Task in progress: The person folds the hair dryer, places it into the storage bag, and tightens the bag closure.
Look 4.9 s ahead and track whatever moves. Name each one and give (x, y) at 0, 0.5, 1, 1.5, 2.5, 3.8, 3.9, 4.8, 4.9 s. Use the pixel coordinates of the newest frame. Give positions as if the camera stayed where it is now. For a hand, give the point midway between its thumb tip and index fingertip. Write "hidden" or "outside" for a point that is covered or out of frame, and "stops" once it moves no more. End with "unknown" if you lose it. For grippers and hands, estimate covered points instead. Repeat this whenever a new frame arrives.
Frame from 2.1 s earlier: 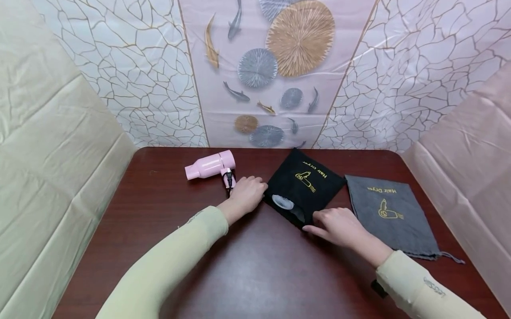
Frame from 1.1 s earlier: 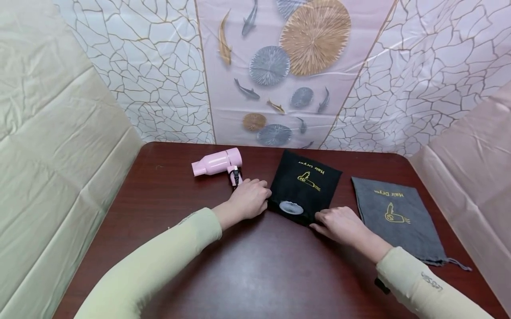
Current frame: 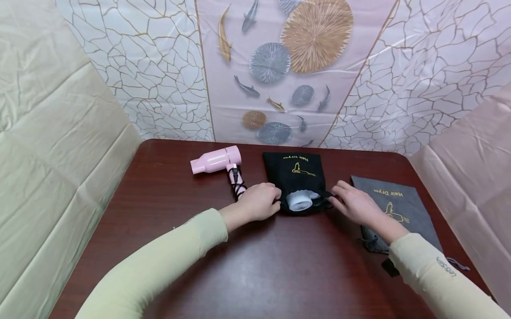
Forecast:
left hand: (280, 204) (277, 206) (276, 188) (263, 175) (235, 183) (279, 171) (280, 171) (247, 174) (242, 171)
right hand: (334, 199) (334, 216) (348, 194) (362, 182) (373, 183) (330, 173) (330, 172) (327, 181) (326, 183)

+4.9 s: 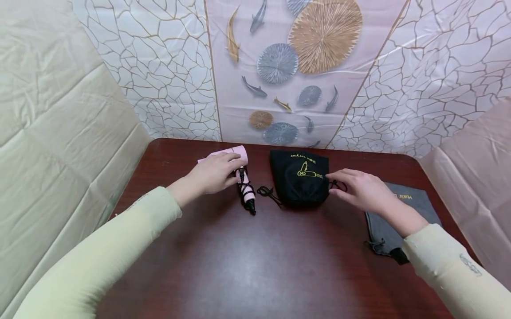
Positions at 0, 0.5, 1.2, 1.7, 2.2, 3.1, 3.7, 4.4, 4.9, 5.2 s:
pink folding hair dryer: (228, 162) (228, 162) (229, 161) (231, 162) (231, 162) (222, 172) (225, 188) (227, 192) (226, 197) (225, 201)
left hand: (248, 171) (233, 158) (231, 156) (234, 157) (234, 158) (224, 169) (227, 187) (230, 193) (229, 199) (220, 195)
right hand: (332, 184) (325, 194) (321, 213) (321, 224) (323, 225) (317, 222) (314, 218) (314, 215) (315, 216) (318, 216)

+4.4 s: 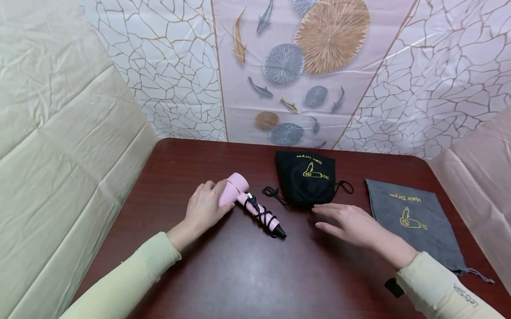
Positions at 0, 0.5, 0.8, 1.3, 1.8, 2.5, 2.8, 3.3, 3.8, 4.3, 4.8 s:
pink folding hair dryer: (232, 192) (231, 197) (230, 201) (230, 201) (227, 205) (222, 215) (227, 219) (228, 218) (228, 220) (233, 213) (245, 208)
left hand: (235, 193) (234, 199) (225, 195) (222, 200) (223, 207) (222, 223) (228, 226) (233, 222) (233, 224) (237, 218) (250, 212)
right hand: (320, 216) (320, 217) (324, 218) (327, 217) (326, 215) (323, 215) (323, 215) (324, 214) (321, 214) (308, 201) (288, 178)

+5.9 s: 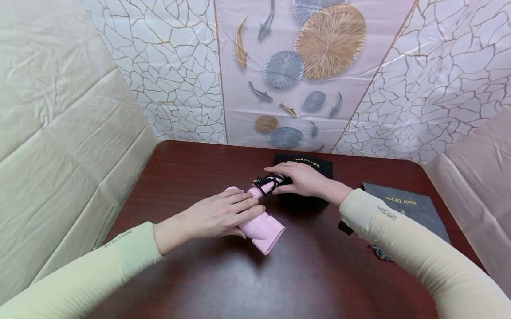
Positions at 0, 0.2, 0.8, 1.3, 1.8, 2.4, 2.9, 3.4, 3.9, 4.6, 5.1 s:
pink folding hair dryer: (254, 214) (252, 213) (249, 213) (249, 210) (253, 208) (261, 206) (260, 200) (255, 203) (255, 199) (251, 195) (244, 197)
left hand: (259, 223) (257, 221) (255, 219) (255, 214) (259, 212) (267, 208) (267, 202) (260, 206) (260, 202) (260, 196) (253, 200)

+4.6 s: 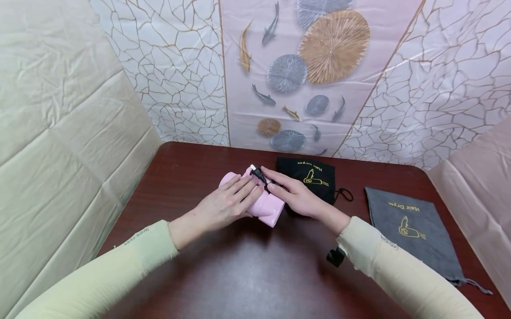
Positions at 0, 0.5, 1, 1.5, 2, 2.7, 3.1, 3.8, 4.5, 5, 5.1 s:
pink folding hair dryer: (253, 197) (246, 199) (237, 200) stops
left hand: (262, 199) (254, 203) (246, 203) (249, 201) (250, 204) (247, 208) (240, 213) (242, 217) (240, 221) stops
right hand: (271, 179) (273, 179) (292, 184) (303, 191) (308, 196) (326, 205) (348, 208) (391, 233) (412, 259) (413, 263) (414, 264)

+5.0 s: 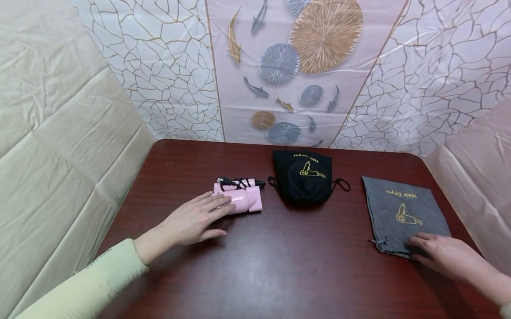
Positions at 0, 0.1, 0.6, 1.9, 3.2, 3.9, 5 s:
pink folding hair dryer: (236, 198) (236, 198) (236, 198) (236, 198) (247, 208) (268, 228) (274, 242)
grey drawstring hair dryer bag: (408, 218) (408, 218) (395, 216) (365, 221) (351, 232) (338, 247) (324, 249)
left hand: (235, 218) (235, 219) (233, 216) (232, 211) (244, 219) (262, 239) (270, 254)
right hand: (410, 252) (411, 253) (398, 234) (371, 217) (348, 223) (324, 225) (309, 229)

